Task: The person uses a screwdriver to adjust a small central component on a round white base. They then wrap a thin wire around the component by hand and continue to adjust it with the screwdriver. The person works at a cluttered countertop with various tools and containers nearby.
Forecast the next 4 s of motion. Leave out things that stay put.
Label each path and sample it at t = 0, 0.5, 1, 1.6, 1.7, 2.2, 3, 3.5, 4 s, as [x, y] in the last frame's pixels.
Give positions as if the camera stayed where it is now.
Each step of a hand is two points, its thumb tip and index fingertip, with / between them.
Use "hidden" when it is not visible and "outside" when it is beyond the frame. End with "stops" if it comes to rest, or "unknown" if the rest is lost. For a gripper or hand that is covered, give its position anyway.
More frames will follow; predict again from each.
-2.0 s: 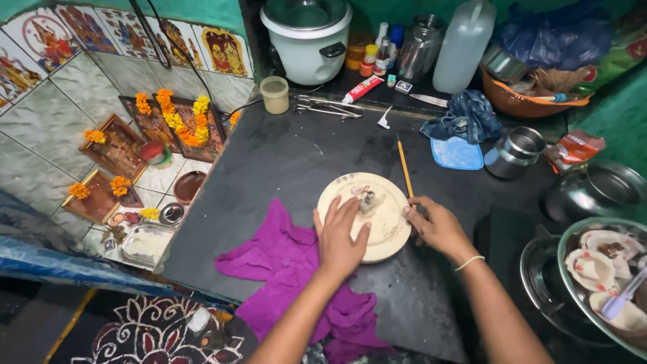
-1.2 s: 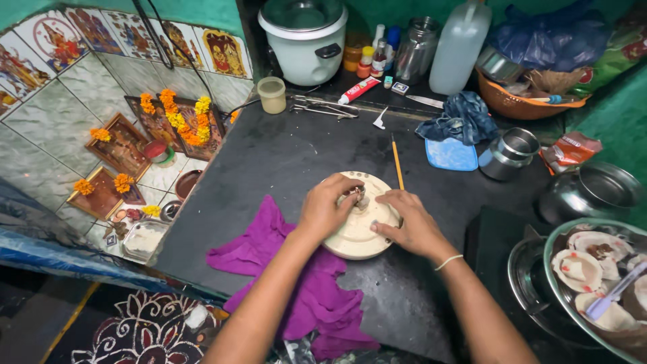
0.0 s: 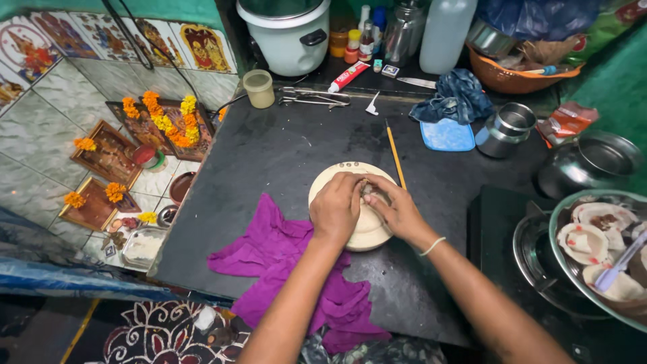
left hand: [360, 184]/[360, 179] [355, 184]/[354, 180] [356, 193]/[356, 187] [362, 207]/[359, 202] [359, 207]/[355, 203] [355, 204]/[349, 196] [347, 181]/[349, 167] [356, 188]/[352, 176] [356, 186]/[350, 176]
right hand: [366, 198]/[364, 177] [363, 185]/[360, 179] [367, 184]/[360, 180] [377, 183]/[378, 174] [377, 184]/[380, 179] [358, 217]/[358, 199] [367, 209]/[366, 206] [368, 204]/[372, 201] [366, 201]/[370, 200]

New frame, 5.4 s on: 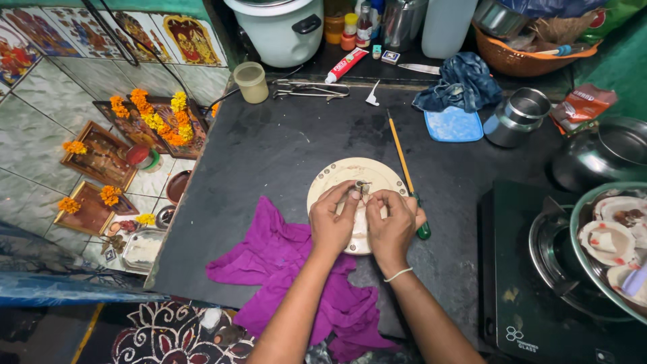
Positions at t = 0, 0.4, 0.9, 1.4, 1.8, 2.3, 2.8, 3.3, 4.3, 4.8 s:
right hand: [369, 200]/[372, 201] [368, 199]/[372, 200] [372, 198]/[375, 197] [370, 198]/[373, 199] [370, 200]/[373, 201] [375, 194]/[375, 177] [363, 189]/[370, 196] [381, 214]/[384, 219] [374, 199]/[377, 193] [373, 202]/[375, 196]

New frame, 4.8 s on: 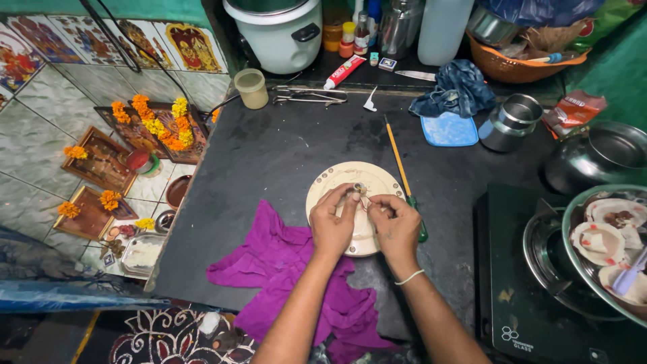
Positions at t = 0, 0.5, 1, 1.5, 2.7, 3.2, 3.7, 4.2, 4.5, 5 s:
right hand: [371, 204]/[373, 199] [372, 203]/[374, 199] [368, 200]/[374, 200] [367, 200]/[372, 200] [371, 200]/[373, 198] [368, 200]/[367, 187] [378, 224]/[379, 221] [375, 191]/[378, 185] [375, 195]/[377, 191] [374, 203]/[372, 197]

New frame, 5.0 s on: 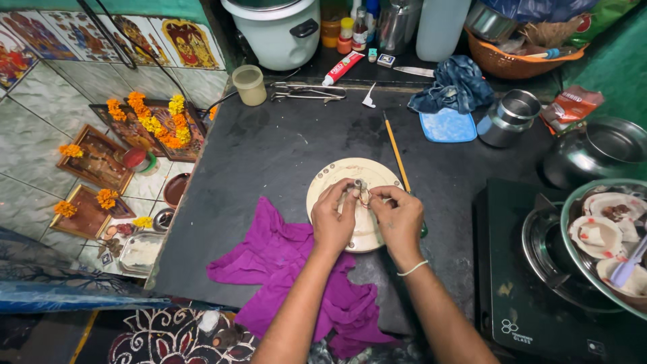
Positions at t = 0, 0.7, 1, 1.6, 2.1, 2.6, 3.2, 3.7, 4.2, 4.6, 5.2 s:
left hand: [353, 193]/[352, 181] [354, 193]/[352, 180] [355, 194]/[352, 181] [354, 194]/[352, 183] [353, 196]/[353, 183] [354, 195]/[353, 183] [354, 195]/[353, 182] [359, 193]/[355, 180] [374, 214]/[368, 203] [368, 215]/[362, 211] [367, 209]/[360, 211]
right hand: [373, 199]/[372, 193] [371, 193]/[370, 187] [371, 193]/[373, 189] [368, 192]/[376, 186] [369, 188]/[375, 185] [396, 186]/[399, 186] [375, 201]/[373, 196] [382, 206]/[383, 199] [376, 212]/[375, 207] stops

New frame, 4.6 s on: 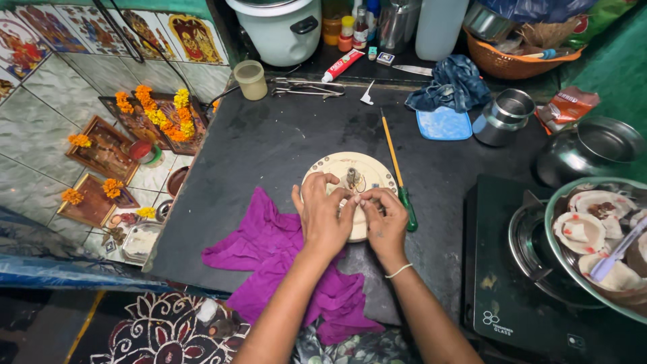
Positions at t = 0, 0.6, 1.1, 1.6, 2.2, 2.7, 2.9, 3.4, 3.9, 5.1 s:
left hand: [355, 202]/[350, 198] [354, 196]/[347, 199] [353, 188]/[349, 176] [354, 173]/[353, 165] [345, 161]/[341, 160] [346, 163]/[343, 162] [348, 165]/[343, 162] [350, 168]/[345, 164] [350, 170]/[345, 165] [352, 175]/[348, 167]
right hand: [363, 200]/[362, 197] [361, 201]/[362, 197] [370, 194]/[372, 190] [368, 190]/[369, 186] [363, 178]/[365, 176] stops

